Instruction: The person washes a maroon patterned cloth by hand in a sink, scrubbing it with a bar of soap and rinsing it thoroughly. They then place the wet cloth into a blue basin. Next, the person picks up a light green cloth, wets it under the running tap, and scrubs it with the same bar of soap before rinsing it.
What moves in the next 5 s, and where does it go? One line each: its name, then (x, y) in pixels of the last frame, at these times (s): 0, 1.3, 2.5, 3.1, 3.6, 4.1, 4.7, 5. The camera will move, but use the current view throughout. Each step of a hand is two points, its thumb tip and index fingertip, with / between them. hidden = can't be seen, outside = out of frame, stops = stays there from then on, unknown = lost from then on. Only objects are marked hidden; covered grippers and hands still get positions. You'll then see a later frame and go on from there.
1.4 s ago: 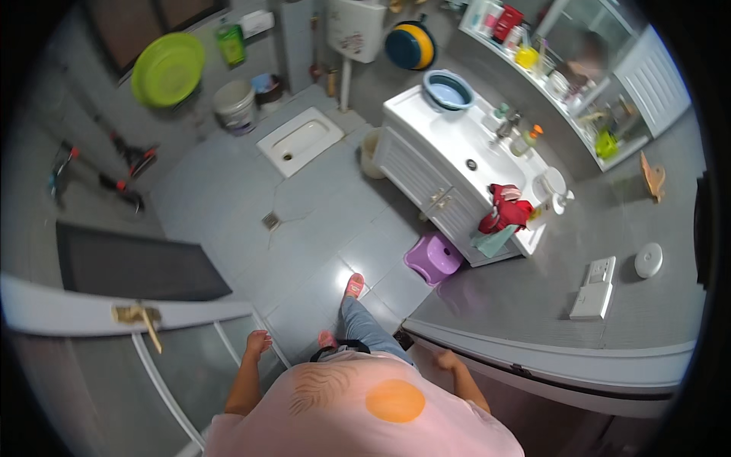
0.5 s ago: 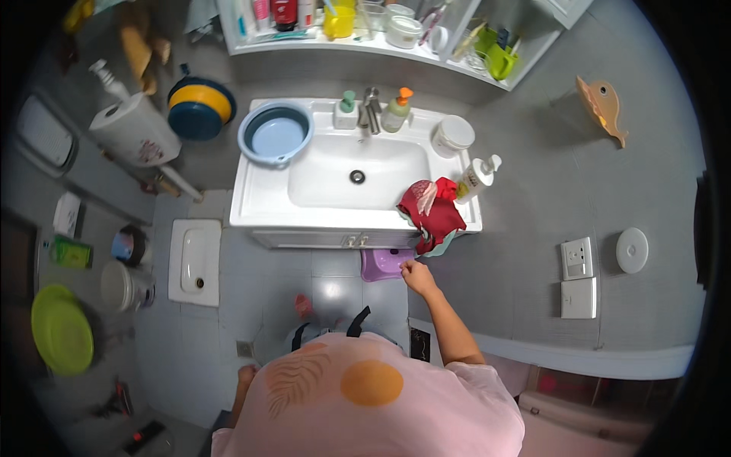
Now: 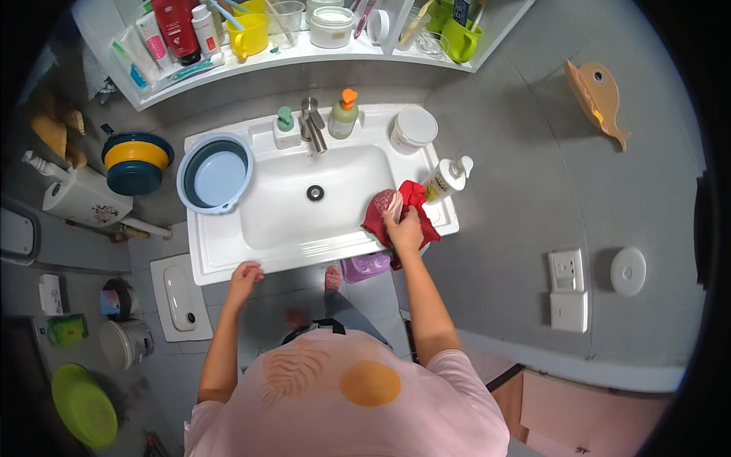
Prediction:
maroon lace-patterned bra: (394, 219) (180, 304) (227, 277) (256, 263) (271, 237) (294, 222) (301, 252) (298, 237)
light green cloth: hidden (370, 242) (206, 231) stops
bright red cloth: (413, 192) (413, 192) (389, 231) (426, 213) stops
white pump bottle: (445, 179) (445, 179) (445, 179) (445, 178) (431, 152) stops
left hand: (255, 268)/(258, 266) (160, 319)/(164, 282) (202, 278)/(209, 270) (230, 259)/(235, 249) (245, 235)/(241, 225) (283, 224)/(276, 212) (286, 260)/(284, 254) (283, 243)/(280, 237)
right hand: (387, 214)/(410, 210) (387, 243)/(400, 231) (402, 234)/(392, 222) (435, 192)/(457, 181) (421, 165)/(442, 158) (420, 197)/(417, 198) (337, 130)/(330, 136) (333, 116)/(325, 122)

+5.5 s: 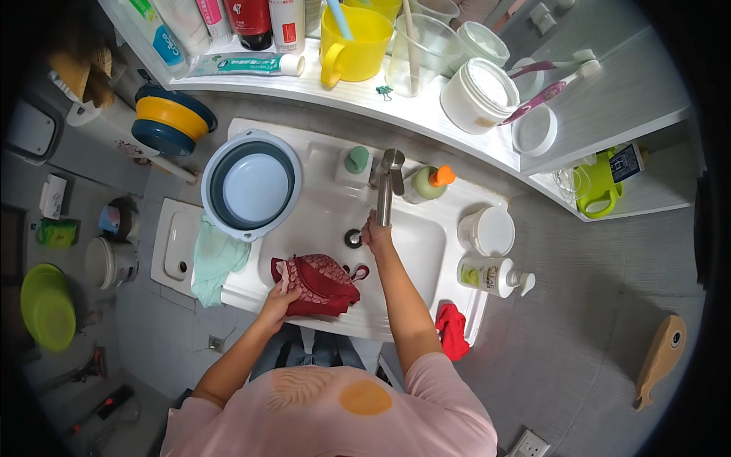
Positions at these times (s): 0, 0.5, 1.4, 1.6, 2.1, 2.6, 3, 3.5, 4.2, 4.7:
maroon lace-patterned bra: (316, 284) (318, 289) (374, 269) (370, 258) (349, 254) (343, 252) (344, 252) (347, 262) (346, 264) (367, 294)
left hand: (299, 289)/(299, 275) (301, 294)/(300, 282) (340, 287)/(339, 270) (337, 287)/(330, 265) (286, 295)/(291, 294) (281, 300)/(287, 299) (298, 299)/(303, 298) (328, 263)/(324, 255) (357, 286)/(359, 277) (337, 284)/(349, 284)
right hand: (368, 213)/(369, 221) (371, 211)/(369, 217) (399, 240)/(387, 244) (402, 237)/(396, 237) (383, 224)/(376, 229) (360, 246)/(379, 232) (369, 246)/(374, 248) (365, 268)/(372, 271) (350, 296)/(367, 262) (387, 276)/(375, 267)

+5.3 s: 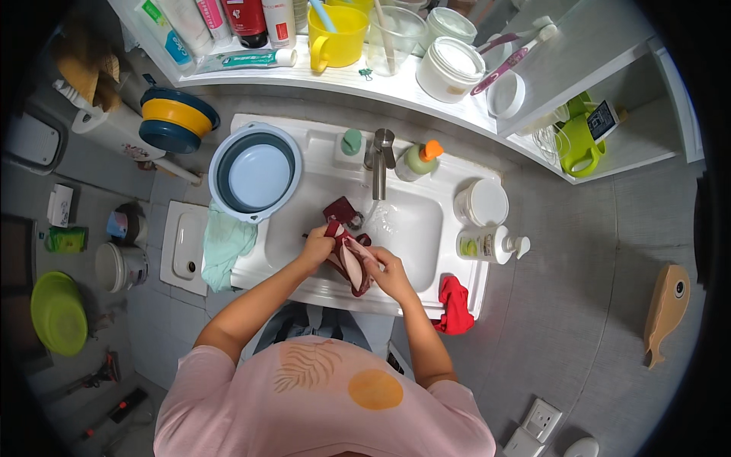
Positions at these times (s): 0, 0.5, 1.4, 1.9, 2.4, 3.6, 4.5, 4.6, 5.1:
maroon lace-patterned bra: (348, 254) (343, 241) (356, 248) (357, 267) (358, 241) (356, 234) stops
left hand: (335, 243)/(347, 231) (330, 222)/(338, 211) (344, 251)/(336, 213) (352, 268)/(357, 248) (316, 262)/(317, 249) (295, 286)/(298, 279) (290, 294)/(292, 288) (290, 295)/(292, 289) (294, 298)/(297, 292)
right hand: (365, 263)/(363, 248) (346, 264)/(359, 244) (378, 242)/(370, 236) (387, 234)/(374, 240) (369, 251)/(371, 255) (472, 89)/(480, 61) (451, 83)/(449, 64) (453, 83)/(451, 62) (458, 85)/(451, 61)

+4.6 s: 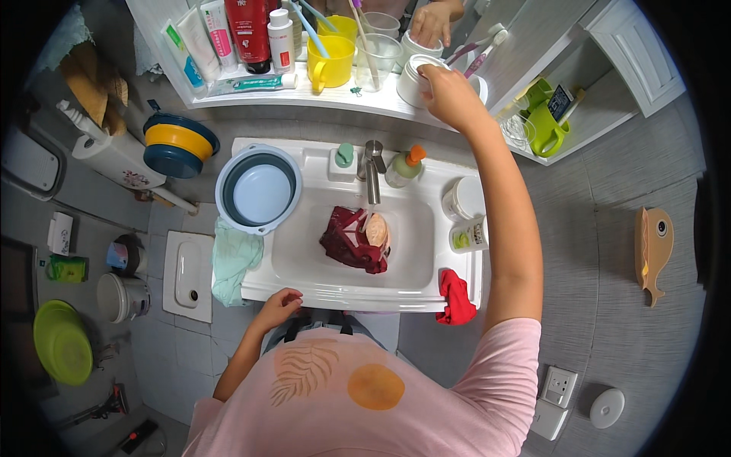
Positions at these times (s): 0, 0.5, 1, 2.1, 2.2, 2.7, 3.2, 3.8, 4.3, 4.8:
maroon lace-patterned bra: (355, 239) (355, 239) (355, 239) (366, 245) (371, 248) (372, 246) (359, 242) (355, 254) (345, 237) (345, 247)
left hand: (300, 301)/(301, 296) (304, 305)/(305, 299) (307, 307)/(308, 302) (363, 235)/(350, 233) (366, 242)/(352, 241) (361, 251)/(364, 250) (352, 255)/(355, 246) (350, 265)/(355, 254) (338, 243)/(345, 243) (343, 257)/(345, 245)
right hand: (428, 92)/(424, 75) (432, 93)/(424, 74) (442, 77)/(429, 58) (396, 308)/(397, 302) (399, 309)/(400, 302) (395, 272)/(395, 261) (357, 246)/(354, 234) (357, 227)/(352, 234) (338, 262)/(340, 254) (373, 217)/(365, 215)

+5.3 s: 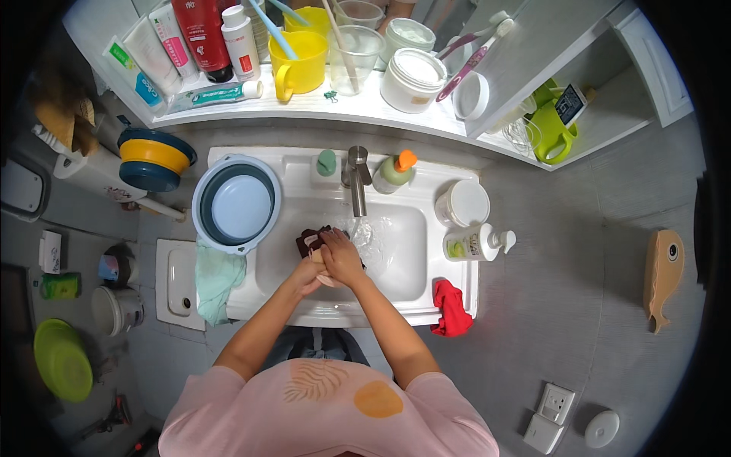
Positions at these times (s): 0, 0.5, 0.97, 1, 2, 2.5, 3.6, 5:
maroon lace-patterned bra: (320, 254) (322, 258) (314, 261) (314, 261) (323, 267) (332, 274) (337, 255) (336, 266)
yellow soap bar: hidden (656, 299) (656, 299) (656, 299) (657, 288) (331, 272) hidden (325, 257)
left hand: (332, 266)/(336, 250) (323, 272)/(327, 252) (311, 272)/(315, 259) (311, 272)/(315, 260) (322, 280)/(328, 263) (336, 286)/(341, 260) (325, 284)/(333, 253) (321, 289)/(327, 265)
right hand: (327, 246)/(326, 235) (383, 250)/(372, 244) (481, 274)/(481, 265) (529, 279)/(529, 269) (634, 286)/(646, 262) (330, 255)/(325, 244) (314, 269)/(306, 252) (320, 253)/(320, 241)

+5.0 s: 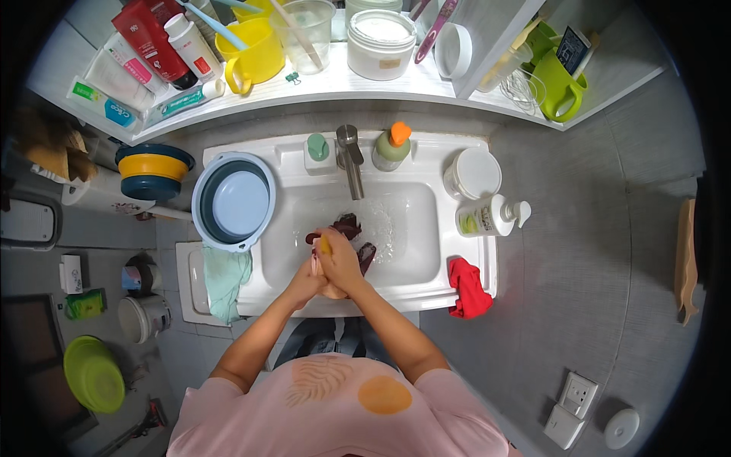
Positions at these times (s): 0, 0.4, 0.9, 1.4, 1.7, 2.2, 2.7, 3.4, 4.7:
maroon lace-patterned bra: (340, 254) (320, 256) (340, 257) (322, 252) (323, 253) (319, 259) (311, 248) (300, 238) (326, 256)
yellow soap bar: (324, 246) (327, 231) hidden hidden hidden hidden (361, 252) (302, 245) hidden
left hand: (326, 278)/(331, 253) (315, 250)/(321, 235) (321, 255)/(317, 221) (316, 240)/(321, 234) (306, 233)/(317, 227) (301, 223)/(317, 222) (282, 228)/(303, 224) (302, 235)/(309, 228) (315, 237)/(328, 236)
right hand: (320, 242)/(319, 229) (325, 236)/(329, 224) (316, 254)/(316, 235) (337, 231)/(341, 213) (323, 223)/(324, 215) (317, 224)/(304, 228) (352, 229)/(342, 226) (301, 230)/(301, 215) (336, 208)/(338, 199)

